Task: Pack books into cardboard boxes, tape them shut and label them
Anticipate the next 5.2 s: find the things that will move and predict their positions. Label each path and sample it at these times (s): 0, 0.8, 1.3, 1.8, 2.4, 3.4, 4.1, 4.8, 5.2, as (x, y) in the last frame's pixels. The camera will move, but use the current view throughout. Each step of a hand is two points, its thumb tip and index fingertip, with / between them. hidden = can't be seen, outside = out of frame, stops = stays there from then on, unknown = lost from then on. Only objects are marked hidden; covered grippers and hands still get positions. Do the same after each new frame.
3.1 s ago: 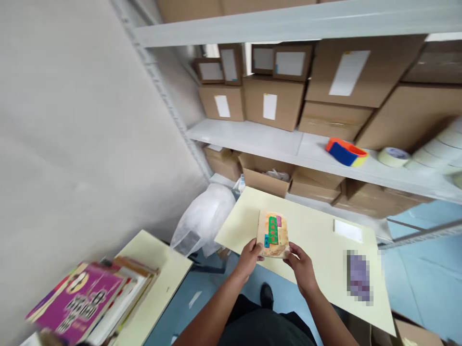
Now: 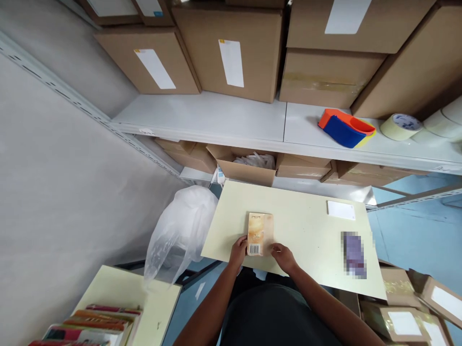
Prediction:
small tan book with green title: (261, 234) (264, 234) (284, 236) (269, 232) (263, 231) (253, 232) (269, 236) (243, 227) (242, 224)
left hand: (250, 240)/(250, 237) (256, 240)/(257, 239) (271, 239)/(271, 247) (257, 238)/(258, 241) (250, 238)/(251, 236) (241, 226)/(244, 227) (254, 241)/(257, 232) (236, 226)/(237, 224) (238, 224)/(237, 219)
right hand: (273, 252)/(269, 246) (273, 243)/(271, 242) (299, 233)/(285, 239) (284, 236)/(282, 233) (274, 237)/(273, 238) (263, 241)/(262, 245) (283, 237)/(282, 241) (280, 239)/(278, 242) (276, 239)/(274, 241)

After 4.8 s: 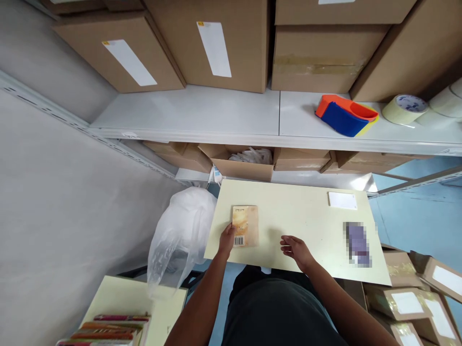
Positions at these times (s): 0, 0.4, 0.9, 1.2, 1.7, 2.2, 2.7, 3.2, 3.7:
small tan book with green title: (245, 226) (243, 223) (244, 213) (234, 203) (227, 196) stops
orange and blue tape dispenser: (346, 116) (346, 116) (346, 116) (346, 116) (346, 116) (346, 116) (342, 120) (325, 222) (326, 227)
left hand: (237, 225)/(238, 223) (239, 223)/(238, 218) (239, 225)/(234, 216) (229, 216)/(225, 208) (221, 210)/(218, 201) (217, 210)/(214, 202) (238, 249)/(237, 230) (245, 245)/(235, 227) (246, 244)/(236, 227)
right hand: (283, 236)/(281, 238) (278, 236)/(277, 237) (262, 218)/(263, 220) (243, 210)/(244, 213) (229, 205)/(230, 206) (253, 192)/(255, 189) (343, 131)/(350, 121) (328, 235)/(324, 228) (328, 239)/(323, 227)

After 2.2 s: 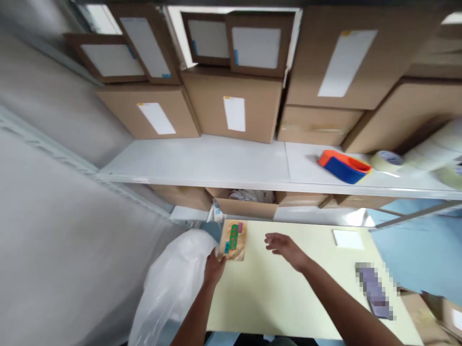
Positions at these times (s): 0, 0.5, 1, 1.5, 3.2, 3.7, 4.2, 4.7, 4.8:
orange and blue tape dispenser: (345, 166) (344, 169) (340, 265) (341, 271) (342, 276) stops
roll of white bubble wrap: (177, 284) (177, 284) (177, 284) (177, 284) (177, 284) (177, 284) (179, 287) (173, 308) (175, 307)
translucent bubble wrap sheet: hidden hidden hidden hidden hidden hidden hidden (201, 345) (226, 329)
left hand: (223, 256)/(218, 247) (247, 308)/(245, 281) (255, 302)/(243, 277) (255, 300)/(242, 277) unknown
right hand: (269, 236)/(268, 232) (349, 179)/(352, 170) (348, 282)/(341, 272) (349, 287)/(339, 271) (188, 330)/(180, 322) (207, 326)/(207, 318) (212, 315)/(209, 308) (216, 324)/(208, 323) (240, 311)/(234, 312)

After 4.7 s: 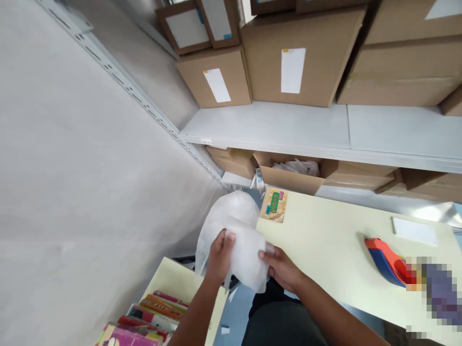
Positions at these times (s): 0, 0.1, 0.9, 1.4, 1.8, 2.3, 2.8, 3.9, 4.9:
roll of white bubble wrap: (231, 231) (233, 230) (241, 230) (236, 229) (232, 232) (231, 228) stops
translucent bubble wrap sheet: (251, 259) (270, 256) (357, 266) (323, 255) (315, 255) (317, 252) (323, 254) (314, 255) (316, 257)
left hand: (234, 233)/(232, 242) (259, 244)/(251, 253) (257, 245)/(261, 248) (219, 242)/(219, 240) (214, 252)/(217, 249) (229, 237)/(228, 238) (229, 249)/(228, 236) (293, 261)/(299, 245) (272, 204)/(266, 200)
right hand: (262, 250)/(254, 250) (282, 248)/(275, 249) (365, 264)/(371, 267) (348, 266)/(344, 262) (346, 263)/(339, 260) (341, 251)/(343, 247) (353, 250)/(354, 238) (336, 273)/(337, 244) (361, 271)/(367, 267)

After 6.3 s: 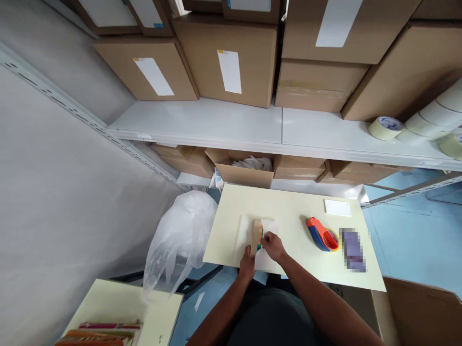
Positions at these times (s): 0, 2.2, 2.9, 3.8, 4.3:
right hand: (262, 239)/(265, 243) (252, 243)/(241, 235) (256, 229)/(250, 227) (274, 230)/(278, 221) (264, 238)/(265, 245)

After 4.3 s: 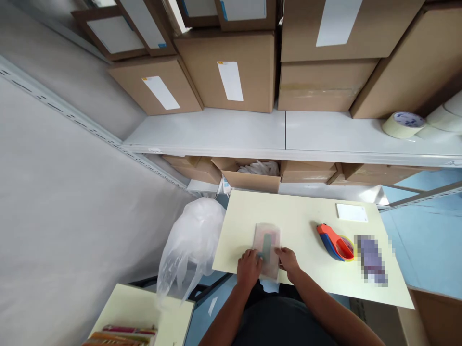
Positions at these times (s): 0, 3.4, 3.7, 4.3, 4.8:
left hand: (259, 258)/(259, 253) outside outside unknown

